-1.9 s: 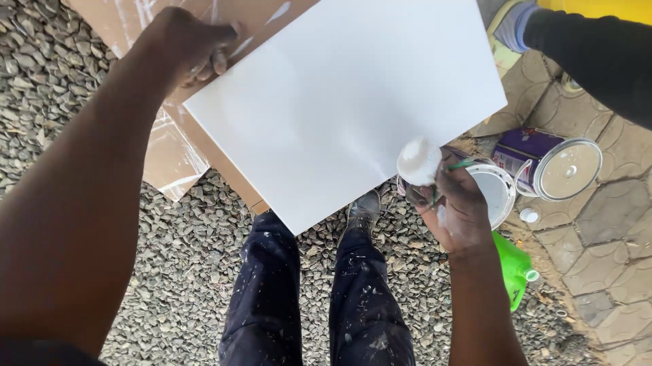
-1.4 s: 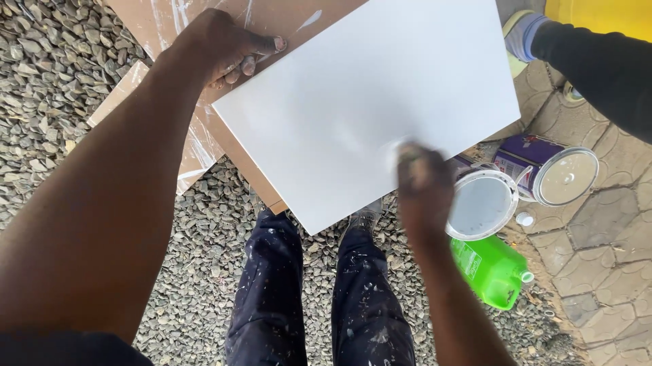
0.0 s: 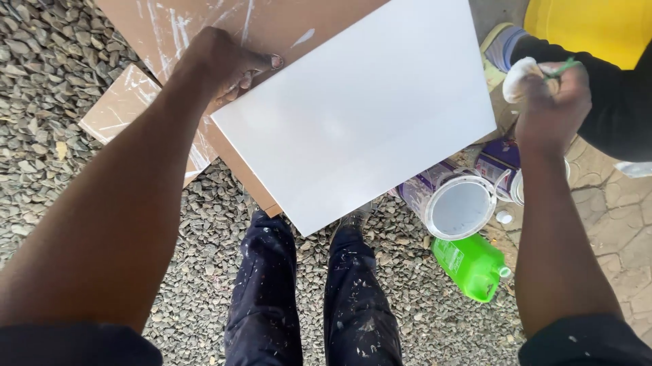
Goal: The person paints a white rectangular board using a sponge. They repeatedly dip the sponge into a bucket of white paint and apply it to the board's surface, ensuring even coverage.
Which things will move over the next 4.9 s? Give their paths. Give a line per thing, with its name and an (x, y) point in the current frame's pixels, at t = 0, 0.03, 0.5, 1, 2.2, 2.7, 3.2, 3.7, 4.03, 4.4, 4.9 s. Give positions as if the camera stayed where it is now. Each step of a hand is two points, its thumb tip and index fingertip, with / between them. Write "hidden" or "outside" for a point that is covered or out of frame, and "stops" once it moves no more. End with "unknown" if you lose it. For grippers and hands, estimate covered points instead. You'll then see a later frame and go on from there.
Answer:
white paint sponge with green tie: (524, 81) (516, 84) (252, 236) (457, 225) (443, 205) (441, 213) (445, 212) (454, 212) (446, 214) (444, 215) (460, 212)
left hand: (281, 63)/(252, 74) (281, 63)/(252, 75) (274, 41)/(242, 83) (350, 237)/(358, 252) (428, 261)/(424, 257) (422, 264)/(419, 263) (425, 259)/(420, 249) (458, 213)/(453, 195) (438, 217)/(429, 202) (431, 218)/(424, 204) (450, 219)/(451, 201)
right hand: (520, 76)/(530, 82) (513, 78)/(524, 85) (258, 238)/(260, 226) (462, 226)/(468, 218) (454, 207)/(451, 202) (450, 212)/(449, 210) (459, 210)/(455, 209) (461, 206)/(460, 210) (456, 208)/(451, 210) (453, 205)/(456, 211) (468, 204)/(459, 208)

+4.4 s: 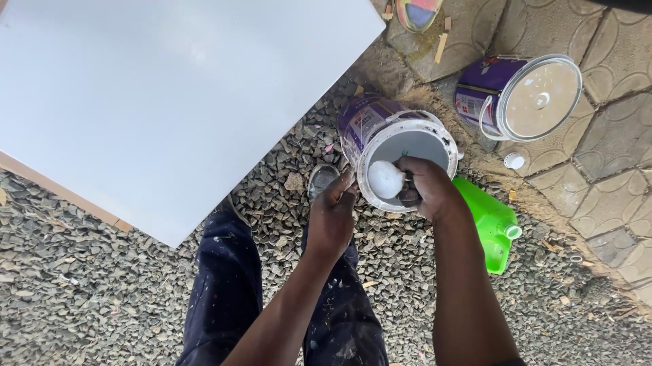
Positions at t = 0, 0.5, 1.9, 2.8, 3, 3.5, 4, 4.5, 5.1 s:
white paint sponge with green tie: (385, 180) (406, 173) (173, 101) outside (236, 45) (216, 69) (129, 160) outside (6, 233)
left hand: (351, 190)/(351, 172) (356, 188)/(361, 162) outside/(13, 42) (8, 65)/outside (12, 65)/outside (13, 68)/outside (12, 68)/outside (10, 68)/outside (11, 67)/outside
right hand: (394, 165)/(399, 173) (414, 159)/(405, 167) (165, 110)/(182, 91) outside (221, 41)/(246, 36) (215, 65)/(219, 59) (144, 165)/(136, 145) outside (20, 241)/(19, 222)

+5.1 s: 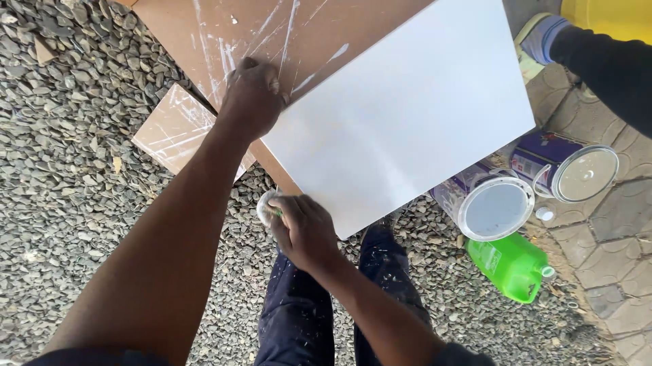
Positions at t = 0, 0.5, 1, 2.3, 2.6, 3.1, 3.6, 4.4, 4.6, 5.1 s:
white paint sponge with green tie: (269, 208) (491, 225) (490, 198) (480, 218) (506, 199) (431, 97) (388, 123) (354, 139) (536, 15) (273, 178)
left hand: (285, 96)/(272, 97) (399, 222)/(388, 224) (480, 265)/(472, 247) (467, 256)/(456, 244) (434, 190)/(433, 196) (299, 71)/(278, 52) (298, 91)/(275, 34) (300, 93)/(276, 36) (295, 95)/(275, 40) (310, 98)/(280, 35)
right hand: (276, 215)/(279, 203) (502, 227)/(498, 223) (482, 195)/(475, 202) (488, 210)/(480, 209) (519, 196)/(504, 187) (435, 97)/(436, 88) (394, 119)/(395, 112) (365, 147)/(363, 134) (537, 14)/(546, 18) (290, 185)/(279, 171)

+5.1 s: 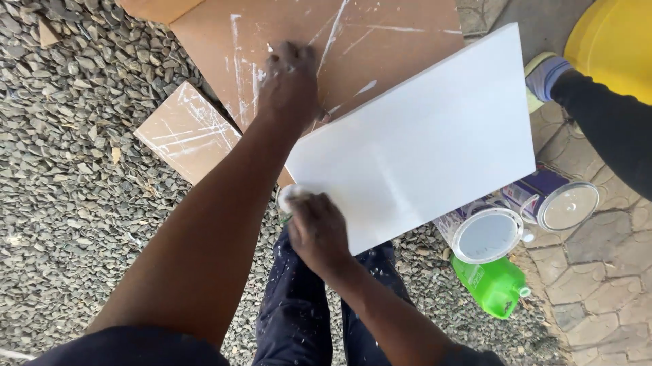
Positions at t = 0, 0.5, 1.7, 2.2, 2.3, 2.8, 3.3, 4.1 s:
white paint sponge with green tie: (290, 199) (581, 64) (315, 135) (353, 224) (407, 227) (553, 186) (536, 104) (555, 189)
left hand: (329, 122)/(308, 59) (323, 123)/(302, 67) (334, 69)/(311, 68) (312, 73)/(304, 82) (319, 100)/(304, 106) (492, 267)/(489, 266) (507, 250)/(493, 236) (505, 259)/(490, 244)
right hand: (305, 207)/(297, 194) (587, 65)/(594, 58) (321, 141)/(323, 134) (363, 219)/(354, 205) (418, 221)/(411, 209) (556, 185)/(558, 185) (543, 92)/(529, 91) (547, 178)/(548, 182)

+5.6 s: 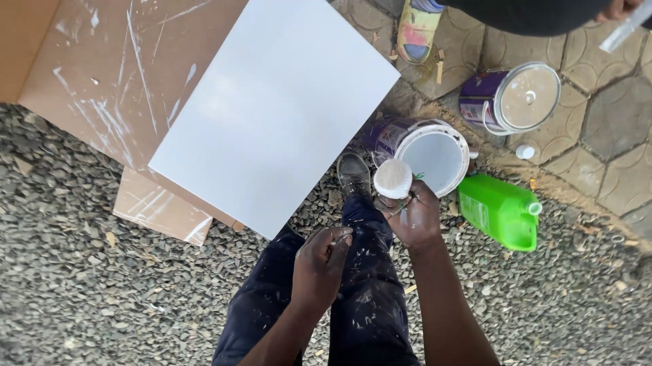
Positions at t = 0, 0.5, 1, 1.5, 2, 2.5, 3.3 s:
white paint sponge with green tie: (393, 180) (466, 178) (515, 113) (518, 98) (523, 100) stops
white rectangular board: (273, 114) (273, 114) (273, 114) (273, 114) (273, 114) (273, 114) (281, 141)
left hand: (345, 241)/(344, 230) (406, 235)/(407, 224) (525, 177)/(515, 158) (509, 173)/(497, 157) (414, 178)/(419, 167) (131, 174)/(135, 169) (130, 180)/(155, 184)
right hand: (408, 182)/(395, 168) (475, 194)/(465, 180) (517, 126)/(521, 119) (520, 121)/(534, 107) (443, 146)/(441, 136) (433, 77)/(400, 83) (417, 115)/(390, 109)

